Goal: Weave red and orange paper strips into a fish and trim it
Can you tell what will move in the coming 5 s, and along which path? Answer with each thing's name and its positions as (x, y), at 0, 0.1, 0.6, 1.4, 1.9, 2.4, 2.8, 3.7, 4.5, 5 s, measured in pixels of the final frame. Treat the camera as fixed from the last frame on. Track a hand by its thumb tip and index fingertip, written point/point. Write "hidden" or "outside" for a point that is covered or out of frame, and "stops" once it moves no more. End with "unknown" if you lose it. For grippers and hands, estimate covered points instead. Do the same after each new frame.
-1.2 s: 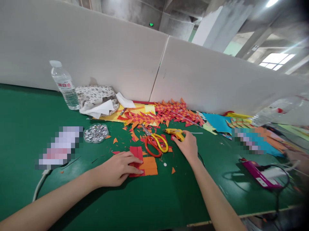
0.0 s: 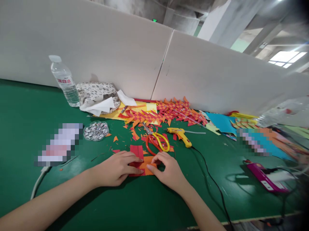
yellow hot glue gun: (180, 134) (180, 134) (180, 134) (180, 134) (178, 133) (174, 135) (160, 147) stops
right hand: (149, 165)/(153, 167) (146, 168)/(149, 169) (155, 160)/(150, 159) (150, 179)/(154, 172) (177, 138)/(183, 133) (177, 144)/(183, 138) (167, 154)/(169, 151) (168, 155)/(168, 152) stops

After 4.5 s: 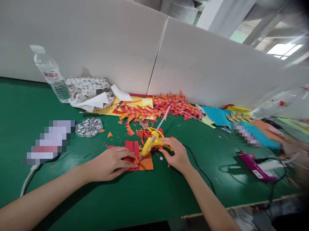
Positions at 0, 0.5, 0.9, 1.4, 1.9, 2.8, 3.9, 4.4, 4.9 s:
yellow hot glue gun: (154, 141) (154, 141) (153, 142) (165, 134) stops
left hand: (127, 167)/(140, 168) (127, 167)/(140, 168) (127, 167)/(139, 168) (126, 167)/(136, 168) (127, 168)/(138, 164) (127, 164)/(131, 159) (129, 170)/(133, 154) (130, 171)/(135, 158) (125, 152)/(126, 153)
right hand: (163, 148)/(163, 146) (163, 149)/(162, 148) (162, 150)/(161, 148) (167, 140)/(172, 135) (152, 161)/(151, 152) (145, 167)/(142, 166) (148, 159)/(143, 156) (148, 159)/(144, 158) (148, 158)/(147, 159)

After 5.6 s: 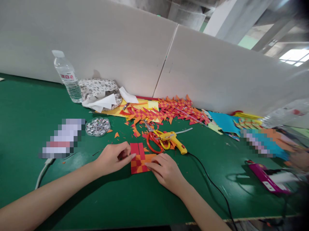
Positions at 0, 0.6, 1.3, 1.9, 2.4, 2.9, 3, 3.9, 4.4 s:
left hand: (133, 155)/(128, 155) (132, 154)/(136, 149) (134, 159)/(141, 150) (134, 165)/(136, 161) (135, 170)/(129, 155) stops

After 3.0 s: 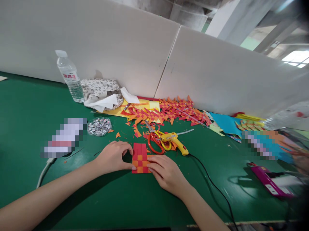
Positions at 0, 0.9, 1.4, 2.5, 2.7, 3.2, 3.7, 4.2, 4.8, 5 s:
yellow hot glue gun: (174, 139) (174, 139) (174, 139) (174, 139) (174, 139) (174, 139) (174, 139) (172, 139) (170, 136) (162, 140)
left hand: (135, 169)/(131, 155) (136, 168)/(131, 155) (137, 168)/(132, 155) (136, 164)/(143, 161) (136, 165)/(141, 161) (136, 164)/(140, 161) (136, 164)/(140, 160) (136, 164)/(143, 160) stops
right hand: (152, 169)/(147, 167) (152, 169)/(148, 166) (153, 169)/(148, 166) (153, 168)/(147, 164) (150, 159)/(144, 156) (149, 155)/(143, 154) (151, 164)/(146, 166) (169, 142)/(175, 137) (173, 143)/(180, 140) (167, 147)/(171, 146)

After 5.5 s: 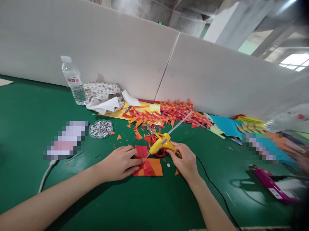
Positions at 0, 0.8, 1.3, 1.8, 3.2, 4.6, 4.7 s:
yellow hot glue gun: (163, 143) (163, 143) (163, 143) (162, 142) (176, 140) stops
left hand: (137, 167)/(144, 163) (137, 166)/(144, 163) (137, 167)/(144, 163) (137, 167)/(142, 163) (138, 168)/(145, 162) (141, 166)/(153, 165) (141, 166)/(155, 167)
right hand: (170, 149)/(174, 155) (170, 151)/(175, 156) (170, 151)/(173, 156) (169, 150)/(171, 155) (152, 164)/(145, 158) (153, 165)/(161, 158) (154, 165)/(165, 157)

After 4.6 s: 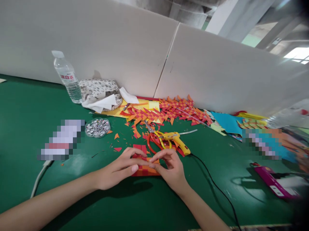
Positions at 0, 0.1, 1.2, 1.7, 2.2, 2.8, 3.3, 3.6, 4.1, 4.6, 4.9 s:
yellow hot glue gun: (175, 139) (175, 139) (175, 139) (175, 139) (175, 139) (175, 139) (153, 142) (153, 142) (153, 142) (152, 145) (152, 147)
left hand: (138, 166)/(151, 165) (137, 167)/(152, 166) (135, 154)/(137, 150) (134, 163)/(138, 151) (133, 162)/(139, 160) (131, 168)/(130, 171) (132, 170)/(129, 172) stops
right hand: (151, 165)/(159, 158) (152, 165)/(163, 157) (158, 155)/(163, 154) (149, 163)/(146, 156) (148, 165)/(146, 158) (175, 145)/(182, 139) (161, 150)/(163, 148) (162, 150)/(163, 154) (163, 149)/(164, 158) (164, 156)/(159, 159) (164, 157)/(159, 161)

